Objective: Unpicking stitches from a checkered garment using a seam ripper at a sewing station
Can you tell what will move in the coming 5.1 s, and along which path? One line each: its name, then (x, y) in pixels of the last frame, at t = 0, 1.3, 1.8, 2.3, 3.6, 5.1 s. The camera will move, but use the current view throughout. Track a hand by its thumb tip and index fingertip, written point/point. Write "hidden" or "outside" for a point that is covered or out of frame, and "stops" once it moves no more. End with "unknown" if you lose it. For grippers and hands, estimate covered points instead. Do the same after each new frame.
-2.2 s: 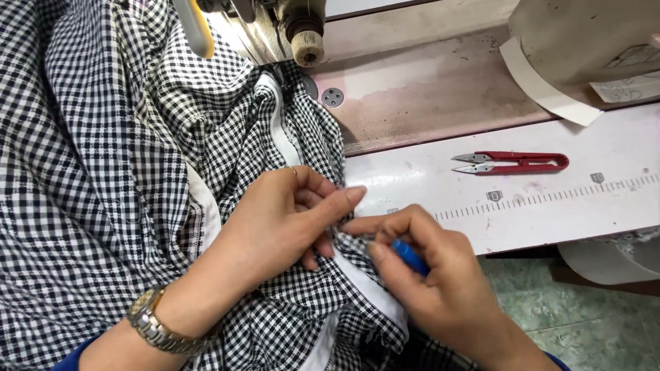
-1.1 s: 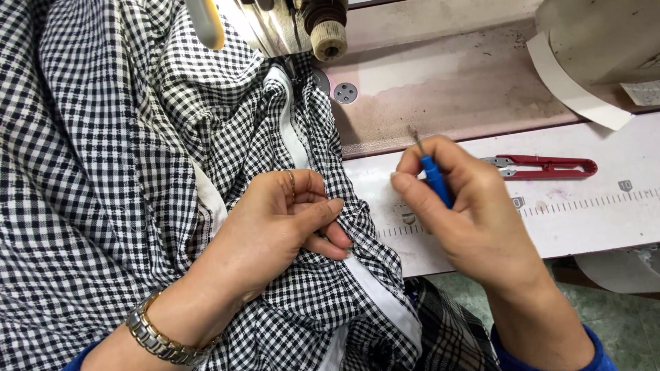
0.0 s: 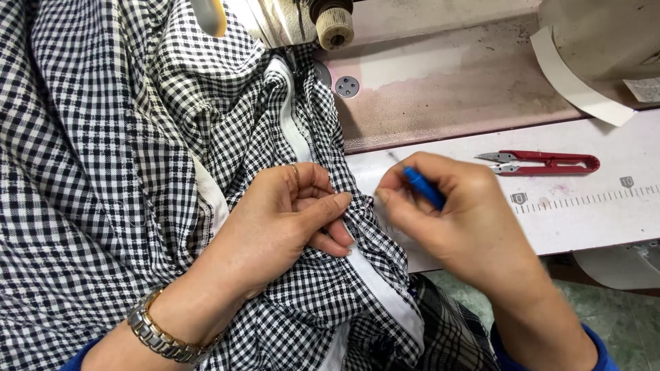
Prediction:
blue seam ripper: (421, 185) (461, 165) (455, 160) (408, 174) (435, 202) (426, 188)
left hand: (353, 198)/(343, 205) (352, 200)/(344, 208) (352, 202)/(343, 208) (351, 203)/(339, 208) (352, 206)/(375, 179) (370, 227)/(368, 187)
right hand: (376, 200)/(382, 208) (421, 162)/(422, 165) (413, 159)/(417, 172) (360, 191)/(366, 196) (378, 235)/(388, 194) (389, 209)/(401, 192)

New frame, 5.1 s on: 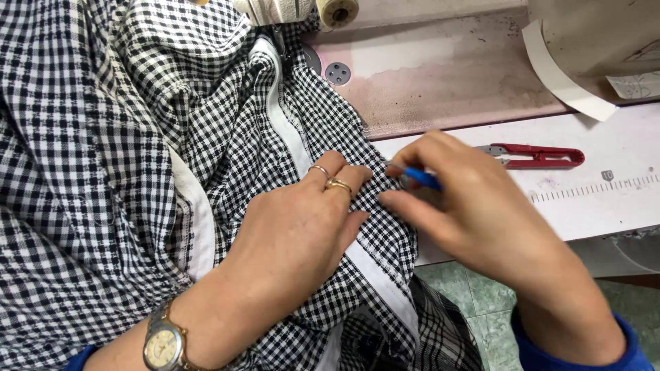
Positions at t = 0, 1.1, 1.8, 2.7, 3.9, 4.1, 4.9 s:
blue seam ripper: (421, 177) (475, 201) (447, 157) (413, 167) (459, 227) (453, 240) (410, 202)
black-and-white checkered garment: (184, 170) (184, 173) (182, 172) (183, 174) (180, 179) (177, 177) (168, 180)
left hand: (364, 217)/(362, 176) (363, 216)/(375, 164) (361, 215)/(372, 164) (363, 214)/(376, 166) (350, 228)/(373, 212) (371, 215)/(365, 256) (351, 210)/(326, 234)
right hand: (383, 199)/(396, 182) (431, 207)/(436, 205) (409, 182)/(412, 177) (373, 209)/(403, 194) (407, 238)/(420, 250) (402, 242)/(416, 248) (360, 208)/(369, 212)

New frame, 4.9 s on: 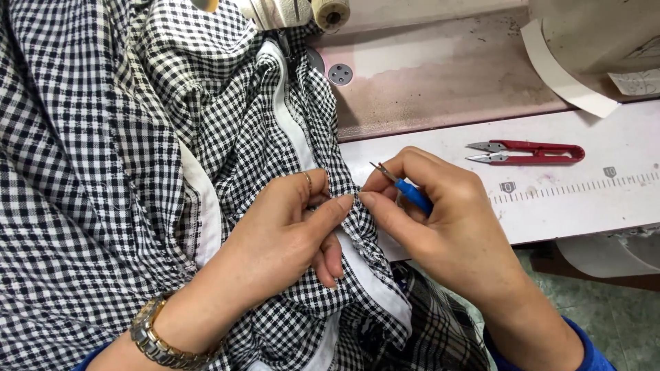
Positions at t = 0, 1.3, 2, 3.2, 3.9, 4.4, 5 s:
blue seam ripper: (410, 193) (397, 193) (398, 193) (390, 195) (426, 217) (426, 218) (410, 186)
right hand: (363, 198)/(372, 202) (366, 190)/(373, 197) (363, 194)/(371, 198) (403, 195)/(385, 195) (384, 207)/(380, 210) (381, 208)/(377, 211) (422, 188)/(415, 183)

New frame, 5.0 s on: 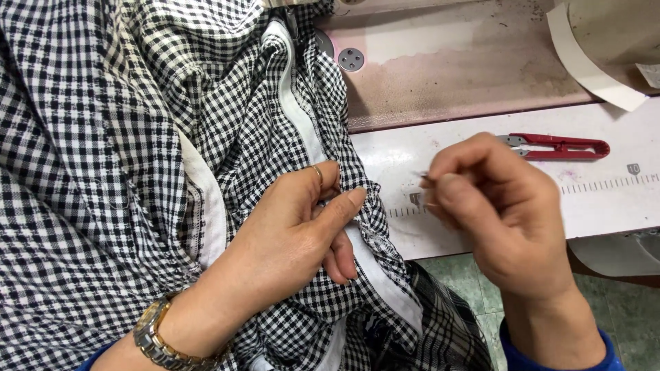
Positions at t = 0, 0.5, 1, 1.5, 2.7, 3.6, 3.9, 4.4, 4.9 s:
blue seam ripper: (429, 180) (445, 212) (444, 213) (446, 212) (447, 211) (445, 204) (440, 207) (631, 214) outside
black-and-white checkered garment: (192, 165) (192, 166) (193, 166) (193, 167) (195, 167) (195, 171) (192, 174) (202, 155) (312, 149)
left hand: (369, 196)/(340, 217) (368, 195)/(344, 216) (367, 195)/(347, 217) (368, 195)/(346, 218) (371, 194)/(349, 218) (372, 200)/(348, 225) (370, 201)/(350, 226) (377, 210)/(380, 215) (346, 224)/(356, 206)
right hand: (442, 183)/(434, 177) (402, 202)/(401, 211) (400, 204)/(402, 211) (401, 203)/(403, 210) (401, 203)/(403, 210) (385, 210)/(400, 213) (403, 204)/(401, 202) (563, 195)/(574, 214) outside

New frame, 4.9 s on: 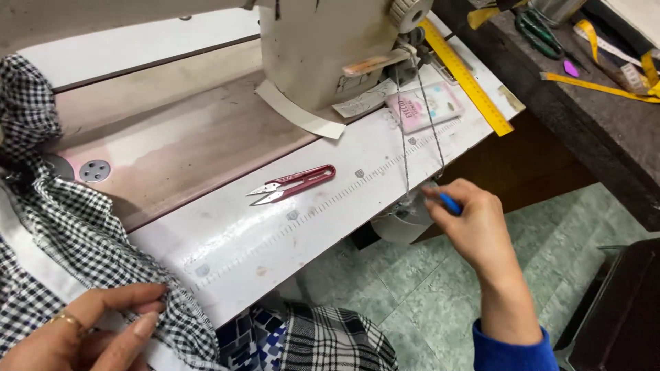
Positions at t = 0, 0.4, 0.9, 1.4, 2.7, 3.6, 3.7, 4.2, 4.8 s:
blue seam ripper: (449, 202) (444, 210) (232, 324) (218, 270) (207, 265) (414, 195) (448, 190) (470, 164) (480, 151)
black-and-white checkered garment: (77, 268) outside outside outside outside (32, 261) (62, 262) (48, 264) (28, 267)
left hand: (154, 319)/(163, 296) outside/(145, 337) outside outside (118, 309)/(115, 344) (110, 314)/(107, 334) (108, 312)/(101, 329) unknown
right hand: (429, 203)/(423, 192) (411, 209)/(409, 203) (183, 355)/(203, 353) (179, 291)/(175, 291) (171, 292)/(178, 295) (381, 199)/(385, 206) (416, 195)/(418, 200) (438, 170)/(445, 168) (455, 137)/(438, 151)

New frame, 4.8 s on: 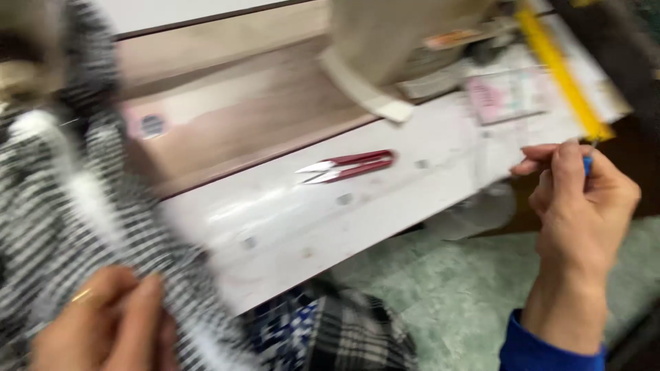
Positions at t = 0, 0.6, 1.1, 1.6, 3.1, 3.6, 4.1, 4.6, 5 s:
blue seam ripper: (588, 163) (258, 274) (258, 235) (221, 253) (229, 274) (269, 201) (268, 209) stops
black-and-white checkered garment: (82, 222) outside outside outside outside outside outside outside outside
left hand: (157, 278)/(158, 304) (168, 281)/(166, 310) (168, 276)/(162, 309) (172, 274)/(163, 310) (162, 278)/(164, 305) (156, 307)/(177, 293) outside/(86, 348) outside outside
right hand: (557, 141)/(527, 155) (222, 300)/(222, 293) (220, 256)/(222, 251) (190, 265)/(195, 266) (210, 283)/(206, 283) (248, 223)/(236, 198) (187, 348)/(199, 284) (190, 301)/(164, 305) (142, 323)/(121, 335)

